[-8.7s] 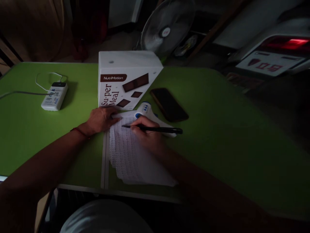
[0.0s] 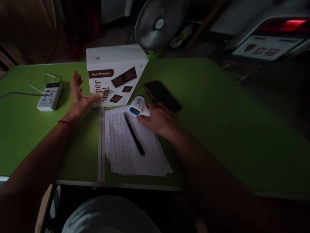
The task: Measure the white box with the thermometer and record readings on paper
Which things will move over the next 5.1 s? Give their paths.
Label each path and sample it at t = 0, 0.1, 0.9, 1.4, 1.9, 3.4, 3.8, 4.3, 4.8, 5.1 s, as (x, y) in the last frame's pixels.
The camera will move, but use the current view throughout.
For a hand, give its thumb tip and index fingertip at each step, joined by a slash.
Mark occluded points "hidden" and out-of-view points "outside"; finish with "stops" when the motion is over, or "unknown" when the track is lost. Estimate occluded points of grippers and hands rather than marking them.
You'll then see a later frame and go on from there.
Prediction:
white Super Meal box: (115, 76) (115, 77) (120, 80) (120, 81) (120, 81) (120, 82) (113, 78) (117, 77) stops
white and blue infrared thermometer: (143, 110) (142, 110) (128, 118) (128, 118) (128, 118) (132, 114) (147, 111) (149, 108) stops
black pen: (134, 134) (134, 134) (134, 134) (134, 134) (134, 134) (134, 134) (134, 134) (135, 135) (148, 124) (157, 116)
right hand: (136, 118)/(143, 114) (138, 117)/(143, 112) (120, 120)/(125, 125) (119, 121)/(124, 125) (119, 120)/(124, 126) (123, 120)/(127, 121) (141, 118)/(150, 118) (125, 127)/(124, 120) unknown

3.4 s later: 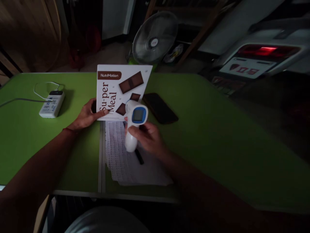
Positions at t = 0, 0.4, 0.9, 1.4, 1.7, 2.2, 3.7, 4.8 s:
white Super Meal box: (122, 92) (116, 88) (119, 88) stops
white and blue infrared thermometer: (134, 124) (147, 121) (149, 118) stops
black pen: (139, 155) (139, 155) (135, 143) (146, 134) (154, 127) (148, 124) (152, 122) (152, 123)
left hand: (110, 111)/(103, 101) (107, 108)/(98, 98) (112, 121)/(96, 99) (112, 126)/(96, 100) stops
right hand: (124, 128)/(128, 129) (140, 127)/(149, 127) (125, 135)/(124, 128) unknown

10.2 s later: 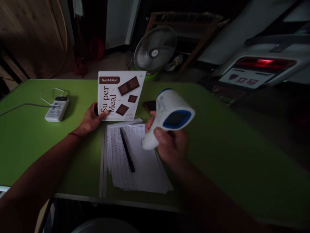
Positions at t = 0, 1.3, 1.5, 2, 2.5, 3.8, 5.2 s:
white and blue infrared thermometer: hidden (128, 131) (128, 132) (128, 132) (131, 132) (146, 121) (146, 121)
black pen: (127, 150) (127, 150) (127, 150) (127, 150) (127, 150) (159, 134) (151, 133)
left hand: (111, 111)/(104, 105) (112, 114)/(109, 111) (113, 114)/(109, 110) (113, 114)/(110, 111) (112, 114)/(108, 105) unknown

